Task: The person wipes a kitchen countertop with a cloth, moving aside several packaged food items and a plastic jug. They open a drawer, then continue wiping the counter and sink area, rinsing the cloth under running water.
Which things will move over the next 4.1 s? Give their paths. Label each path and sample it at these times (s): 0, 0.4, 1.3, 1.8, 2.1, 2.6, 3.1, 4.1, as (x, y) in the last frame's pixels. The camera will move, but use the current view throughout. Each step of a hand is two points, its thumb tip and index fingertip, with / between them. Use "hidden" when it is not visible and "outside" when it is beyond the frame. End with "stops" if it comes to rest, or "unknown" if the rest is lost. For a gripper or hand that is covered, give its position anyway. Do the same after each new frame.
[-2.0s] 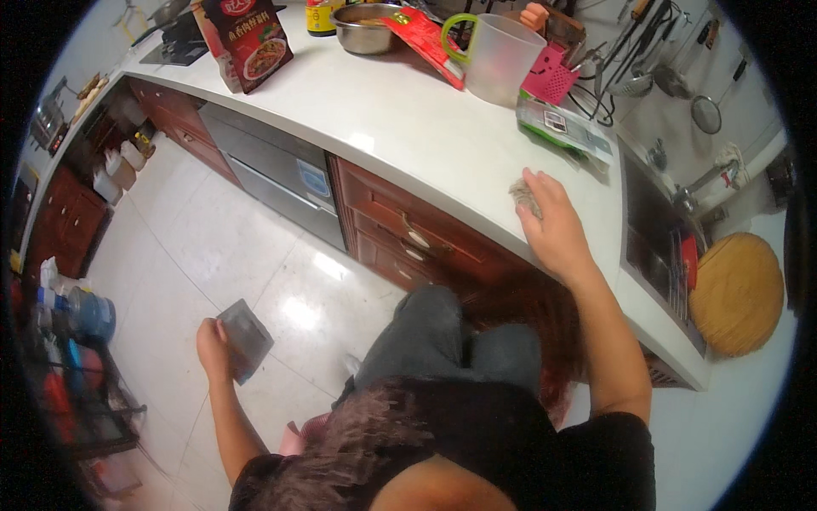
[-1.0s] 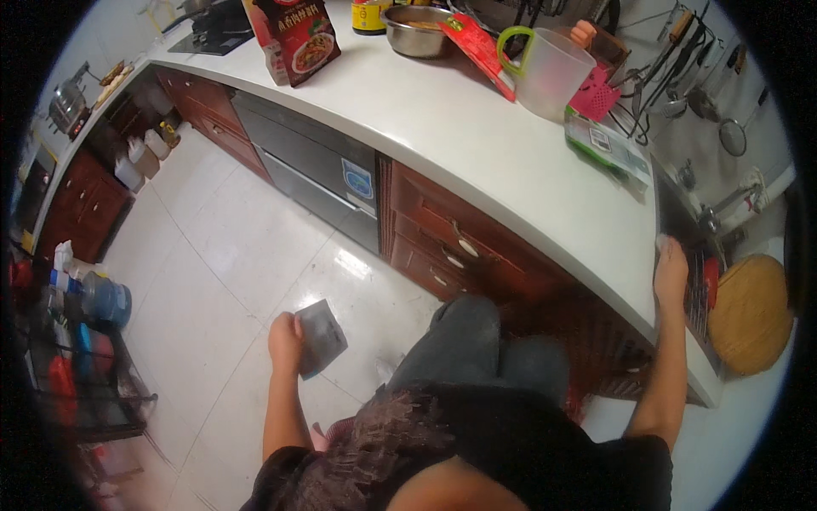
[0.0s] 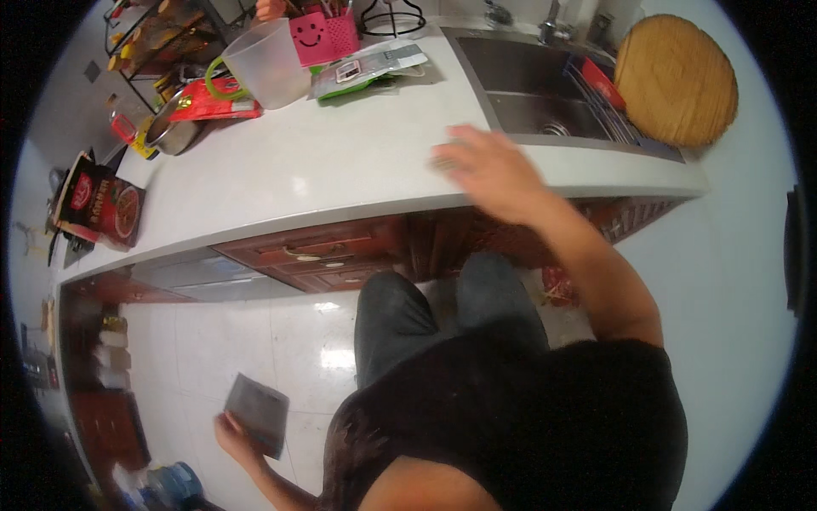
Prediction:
small grey cleaning cloth: (443, 158) (546, 119) (551, 122) (574, 113) (505, 97) (504, 107) (509, 112) (511, 114)
small white packet with blue top: (255, 415) (223, 264) (329, 148) (349, 167) (349, 167) (307, 150) (131, 186) (127, 193)
left hand: (224, 411)/(230, 418) (143, 247)/(157, 258) (286, 153)/(281, 145) (297, 190)/(266, 160) (311, 250)/(319, 259) (249, 166)/(257, 156) (97, 199)/(101, 196) (97, 209)/(101, 210)
right hand: (454, 177)/(442, 156) (552, 112)/(556, 119) (555, 114)/(557, 118) (553, 102)/(564, 106) (488, 94)/(501, 91) (488, 105)/(499, 107) (491, 110)/(503, 111) (496, 111)/(506, 113)

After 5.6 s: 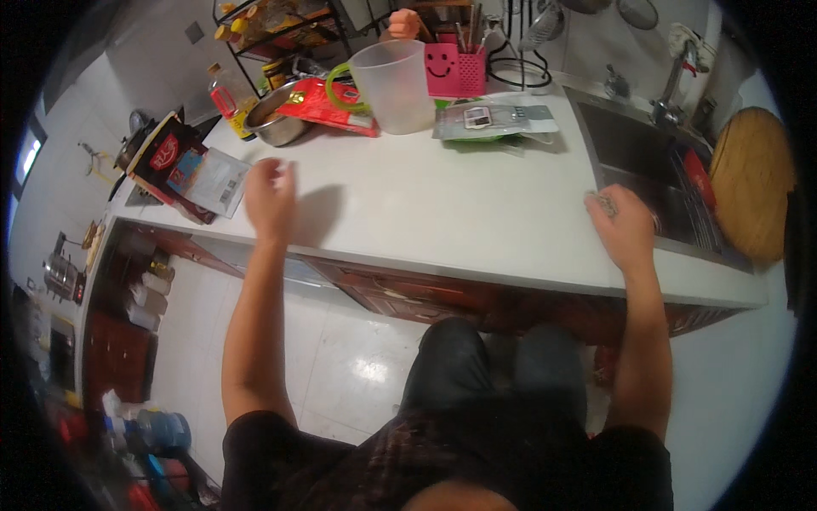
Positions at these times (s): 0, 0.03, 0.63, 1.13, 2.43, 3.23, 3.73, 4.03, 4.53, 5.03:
small grey cleaning cloth: (605, 204) (603, 204) (590, 205) (615, 188) (566, 204) (617, 207) (549, 191) (540, 185) (565, 227) (615, 243)
large white and grey pouch: (495, 120) (495, 120) (516, 113) (500, 80) (525, 234) (538, 245) (544, 228) (538, 222) (544, 228) (553, 230)
left hand: (293, 166)/(279, 164) (318, 162)/(305, 157) (507, 124)/(497, 113) (469, 42)/(475, 47) (520, 285)/(531, 256) (549, 296)/(540, 260) (559, 295)/(566, 255) (557, 290)/(566, 251) (555, 290)/(565, 252) (554, 288)/(557, 251)
right hand: (592, 203)/(605, 200) (591, 203)/(605, 200) (582, 207)/(596, 205) (607, 181)/(612, 186) (580, 211)/(555, 193) (627, 219)/(615, 203) (562, 198)/(554, 188) (556, 202)/(546, 186) (579, 233)/(574, 221) (631, 255)/(620, 239)

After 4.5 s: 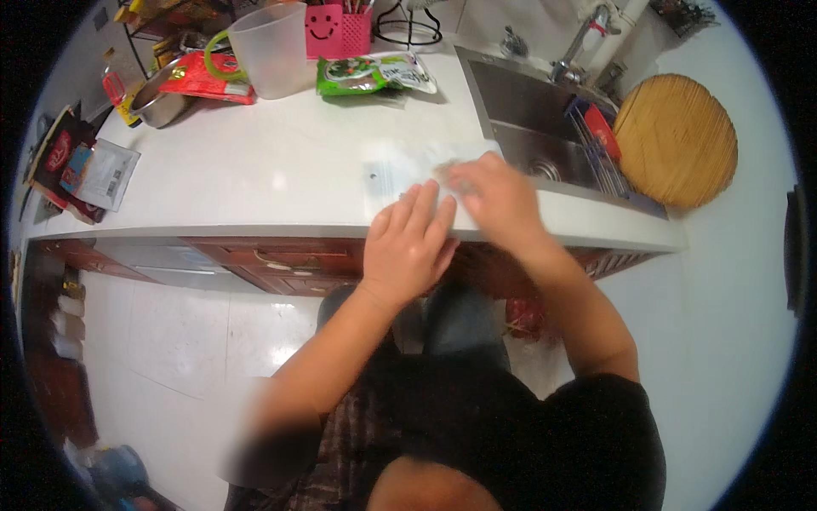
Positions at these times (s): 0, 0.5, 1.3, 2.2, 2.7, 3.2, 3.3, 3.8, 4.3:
small grey cleaning cloth: (453, 178) (510, 191) (493, 215) (435, 154) (447, 156) (503, 183) (496, 200) (429, 192) (488, 141)
large white and grey pouch: (428, 178) (437, 179) (439, 177) (427, 179) (429, 178) (444, 197) (444, 200) (436, 203) (428, 202)
left hand: (448, 241)/(452, 200) (446, 240)/(444, 199) (443, 239)/(441, 203) (446, 240)/(442, 209) (442, 241)/(441, 210) (442, 215)/(417, 177) (442, 206)/(417, 164) (415, 255)/(438, 240) (400, 257)/(431, 237)
right hand: (469, 182)/(463, 171) (530, 203)/(516, 187) (504, 218)/(498, 202) (462, 166)/(438, 148) (472, 168)/(448, 150) (517, 202)/(501, 177) (515, 223)/(499, 197) (470, 207)/(436, 183) (506, 171)/(480, 146)

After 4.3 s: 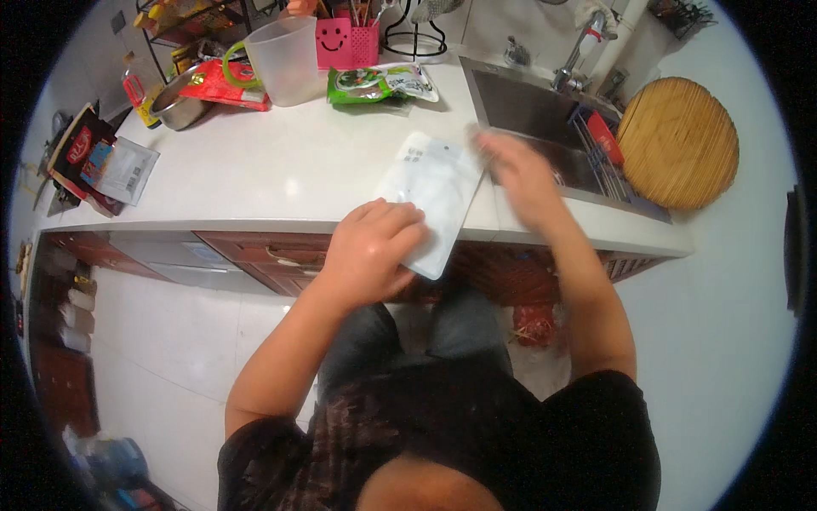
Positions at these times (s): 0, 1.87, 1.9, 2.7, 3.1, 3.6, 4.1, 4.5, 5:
small grey cleaning cloth: (483, 143) (476, 94) (483, 92) (302, 111) (298, 115) (516, 134) (382, 112) (484, 116) (300, 187)
large white and grey pouch: (424, 202) (431, 205) (429, 210) (123, 301) (140, 307) (138, 306) (136, 311) (134, 312) (133, 256)
left hand: (398, 253)/(427, 234) (409, 247)/(432, 229) (404, 249)/(425, 232) (146, 377)/(135, 362) (153, 375)/(141, 355) (152, 379)/(141, 366) (149, 385)/(138, 376) (149, 391)/(136, 376) (150, 345)/(137, 344)
right hand: (501, 172)/(475, 148) (494, 113)/(472, 93) (499, 111)/(479, 90) (318, 124)/(302, 114) (308, 123)/(294, 121) (514, 139)/(498, 128) (386, 122)/(373, 114) (490, 126)/(476, 115) (305, 217)/(295, 195)

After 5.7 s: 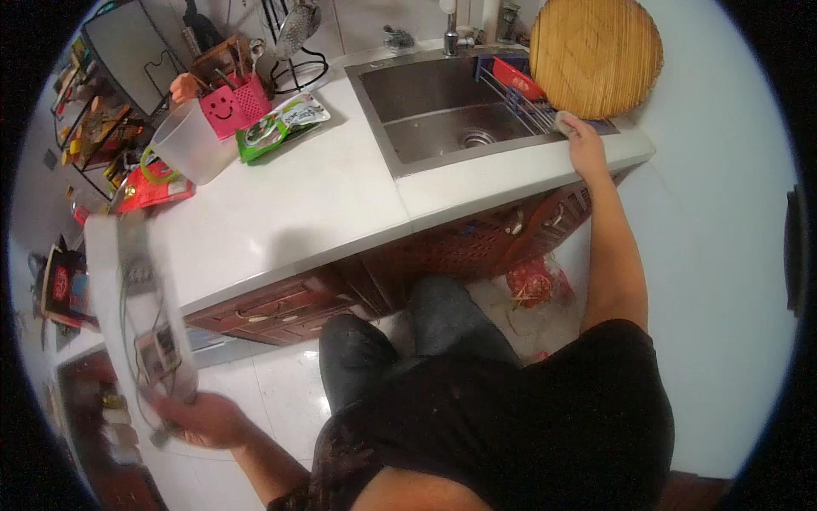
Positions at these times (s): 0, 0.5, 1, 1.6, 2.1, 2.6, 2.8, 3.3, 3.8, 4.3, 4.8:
small grey cleaning cloth: (566, 124) (488, 143) (455, 141) (423, 144) (377, 122) (365, 119) (276, 221) (353, 183) (445, 129) stops
large white and grey pouch: (140, 319) (329, 195) (325, 203) (328, 202) (323, 204) (324, 204) (318, 206) (315, 211) (319, 216) (314, 217) (320, 204)
left hand: (161, 395)/(140, 379) (287, 200)/(289, 195) (339, 269)/(326, 232) (322, 253)/(327, 242) (323, 253)/(327, 240) (327, 254)/(329, 239) (325, 256)/(326, 241) (324, 255)/(325, 242) (267, 255)/(269, 229) (377, 257)/(381, 236) (407, 198)/(350, 150)
right hand: (570, 130)/(563, 114) (502, 125)/(495, 126) (467, 150)/(448, 128) (433, 147)/(410, 137) (394, 140)/(374, 126) (358, 131)/(349, 125) (300, 208)/(284, 209) (378, 176)/(367, 167) (448, 131)/(444, 119) stops

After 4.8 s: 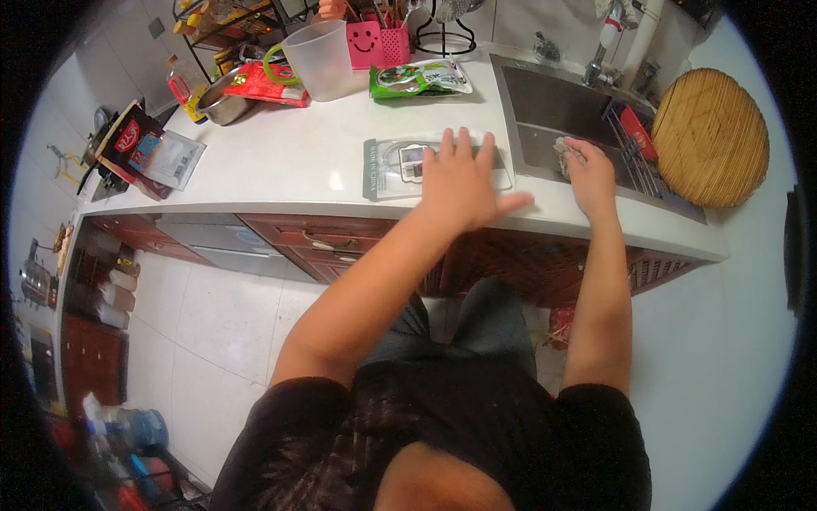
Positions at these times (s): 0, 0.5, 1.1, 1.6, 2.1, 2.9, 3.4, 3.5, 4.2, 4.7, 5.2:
small grey cleaning cloth: (566, 155) (564, 154) (563, 155) (396, 160) (436, 139) (426, 113) (416, 150) (422, 161) (521, 102) (374, 178) (320, 190)
large white and grey pouch: (434, 166) (427, 167) (382, 165) (389, 183) (379, 179) (384, 177) (380, 181) (380, 181) (388, 169) (390, 176) (396, 172)
left hand: (516, 196)/(482, 130) (495, 230)/(505, 182) (357, 213)/(372, 197) (367, 221)/(373, 217) (371, 213)/(383, 193) (369, 210)/(379, 196) (366, 212)/(379, 196) (365, 213)/(380, 195) (338, 174)/(320, 159) (347, 209)/(327, 179) (348, 207)/(328, 181)
right hand: (569, 153)/(568, 142) (568, 155)/(568, 142) (566, 155)/(566, 142) (419, 173)/(398, 156) (456, 150)/(437, 135) (438, 133)/(421, 120) (456, 157)/(434, 140) (458, 160)/(437, 146) (524, 117)/(522, 96) (412, 187)/(397, 171) (354, 183)/(334, 174)

